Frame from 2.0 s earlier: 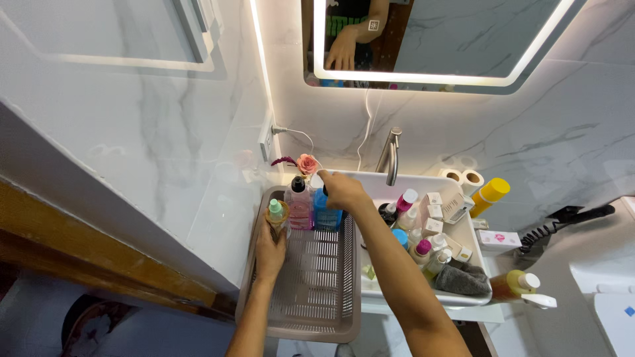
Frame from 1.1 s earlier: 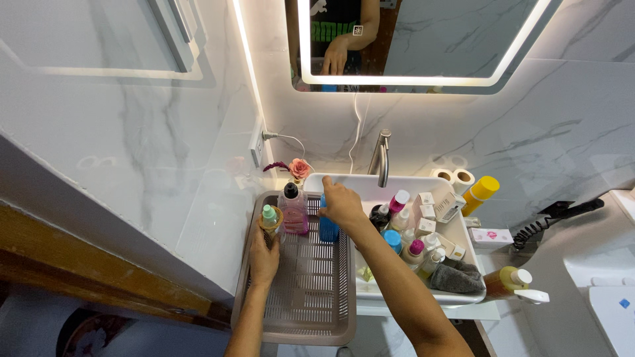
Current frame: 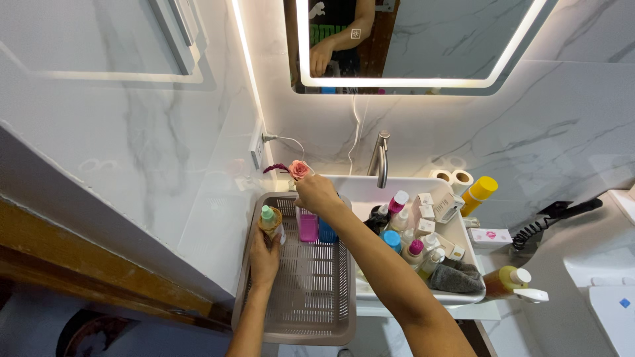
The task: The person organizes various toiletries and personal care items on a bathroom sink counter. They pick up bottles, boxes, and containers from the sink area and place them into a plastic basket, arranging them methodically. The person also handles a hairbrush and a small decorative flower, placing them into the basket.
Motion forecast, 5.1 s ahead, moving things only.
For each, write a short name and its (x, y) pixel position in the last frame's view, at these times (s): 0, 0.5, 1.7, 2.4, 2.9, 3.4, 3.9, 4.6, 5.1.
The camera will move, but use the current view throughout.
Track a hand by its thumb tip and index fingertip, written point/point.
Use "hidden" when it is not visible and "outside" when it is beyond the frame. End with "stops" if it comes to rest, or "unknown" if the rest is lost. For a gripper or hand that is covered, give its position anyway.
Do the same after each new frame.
amber bottle with mint green cap: (269, 221) (272, 223) (288, 210) stops
dark brown spray bottle: hidden (369, 236) (369, 236) (369, 236) (370, 236) (369, 233) (386, 197) (276, 236) (273, 237)
left hand: (279, 234)/(259, 218) (277, 236)/(264, 218) (292, 243)/(280, 220) (289, 244)/(277, 218) (289, 246)/(279, 220) (287, 244)/(274, 218) (283, 237)/(267, 219) (269, 235)/(257, 220) (281, 239)/(261, 222)
right hand: (297, 205)/(307, 195) (268, 217)/(263, 202) (307, 192)/(304, 182) (398, 211)/(398, 207) (379, 227)/(373, 214) (377, 219)/(374, 213) (393, 177)/(393, 162) (269, 215)/(269, 206) (265, 220)/(267, 213)

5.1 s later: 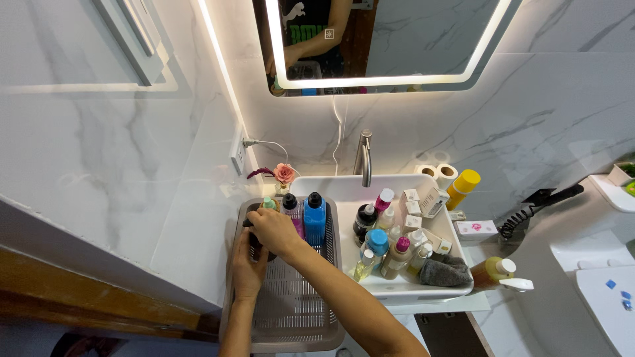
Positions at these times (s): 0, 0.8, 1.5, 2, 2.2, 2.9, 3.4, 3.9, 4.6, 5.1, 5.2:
dark brown spray bottle: (260, 243) (262, 240) (272, 237) (266, 242) stops
beige bottle with magenta cap: (397, 256) (397, 256) (397, 256) (397, 256) (397, 256) (396, 259) (407, 237) (292, 238) (277, 242) (303, 245) (305, 244)
left hand: (267, 245)/(247, 229) (268, 243)/(238, 226) (287, 244)/(268, 224) (351, 259)/(342, 230) (345, 262)/(340, 227) (346, 258)/(343, 234) (347, 260)/(341, 235) (346, 261)/(335, 235) (303, 255)/(298, 260) (316, 259)/(304, 239) (316, 260)/(307, 241)
right hand: (250, 227)/(252, 220) (304, 200)/(306, 186) (337, 247)/(342, 242) (347, 237)/(341, 238) (345, 234)/(341, 235) (398, 247)/(401, 234) (413, 219)/(417, 203) (308, 211)/(306, 195) (286, 225)/(286, 213) (312, 229)/(311, 221) (313, 229)/(313, 221)

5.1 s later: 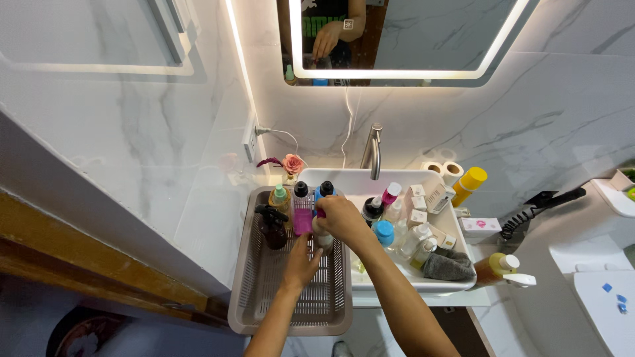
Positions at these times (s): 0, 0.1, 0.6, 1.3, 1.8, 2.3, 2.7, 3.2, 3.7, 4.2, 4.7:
clear bottle with white nozzle: (400, 233) (400, 233) (400, 233) (400, 233) (406, 236) (410, 219) (425, 199) (403, 214) (329, 244) (293, 238) (295, 235)
left hand: (321, 250)/(310, 230) (321, 251)/(312, 232) (324, 246)/(312, 225) (319, 245)/(313, 223) (320, 244)/(313, 222) (319, 244)/(311, 223) (318, 243)/(312, 222) (312, 239)/(309, 224) (279, 232)/(291, 228) (277, 234)/(291, 231) (283, 232)/(292, 225)
right hand: (320, 219)/(319, 212) (322, 220)/(321, 212) (373, 206)/(374, 198) (406, 223)/(405, 216) (396, 229)/(400, 221) (407, 211)/(416, 201) (417, 187)/(427, 174) (400, 193)/(410, 177) (330, 225)/(332, 211) (292, 227)/(292, 216) (296, 220)/(297, 212)

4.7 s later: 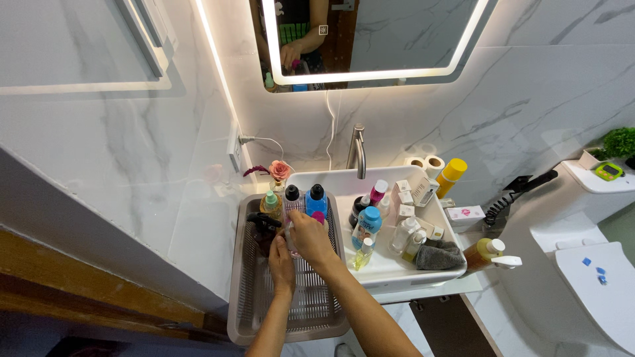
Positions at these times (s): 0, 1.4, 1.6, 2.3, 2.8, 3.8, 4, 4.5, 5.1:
left hand: (279, 237)/(286, 229) (283, 241)/(263, 232) (276, 241)/(262, 233) (275, 241)/(247, 243) (315, 252)/(302, 245) (333, 248)/(333, 240) (347, 246)/(348, 238) (370, 247)/(361, 234) (350, 235)/(336, 216)
right hand: (291, 224)/(290, 216) (251, 215)/(254, 207) (250, 216)/(252, 209) (250, 232)/(245, 211) (318, 207)/(320, 193) (337, 262)/(345, 251) (339, 251)/(344, 249) (342, 262)/(338, 253) (353, 274)/(342, 258)

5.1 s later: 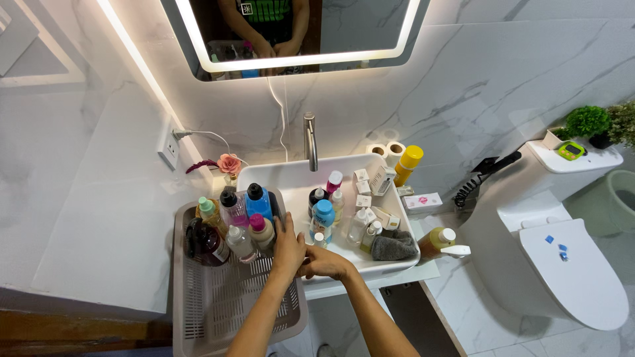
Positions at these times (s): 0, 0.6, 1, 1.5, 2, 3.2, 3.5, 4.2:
clear bottle with light blue cap: (322, 218) (322, 218) (322, 223) (334, 228) (348, 219) (346, 200) stops
black bottle with white nozzle: (317, 200) (317, 200) (317, 200) (317, 200) (317, 200) (332, 226) (349, 247) (349, 242)
right hand: (300, 274)/(291, 257) (333, 217)/(331, 212) (326, 216)/(313, 206) (335, 217)/(326, 213) (341, 205)/(340, 203) (331, 215)/(332, 214) (355, 236)/(353, 236) (354, 232)/(347, 227)

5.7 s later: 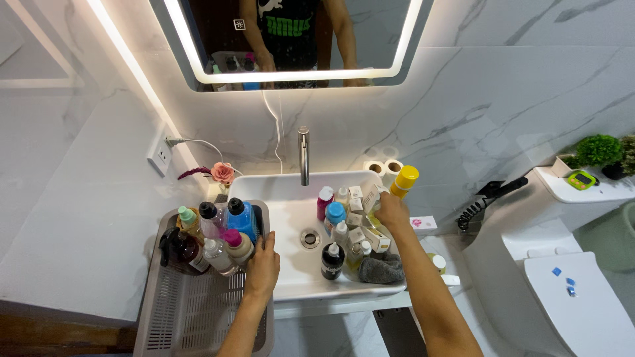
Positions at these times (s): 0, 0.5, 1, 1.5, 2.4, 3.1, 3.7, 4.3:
gray plastic basket: (207, 286) (207, 286) (207, 286) (207, 286) (233, 280) (253, 246) (258, 239) (259, 242)
left hand: (273, 252)/(270, 232) (274, 252)/(270, 231) (273, 252)/(270, 232) (274, 252)/(266, 235) (188, 264)/(173, 270) (216, 225)/(206, 226) (221, 219)/(213, 218) (229, 220)/(219, 215)
right hand: (379, 211)/(382, 201) (370, 210)/(377, 201) (373, 199)/(380, 189) (274, 245)/(274, 254) (272, 235)/(281, 234) (296, 209)/(303, 209) (300, 207)/(306, 211) (303, 212)/(309, 213)

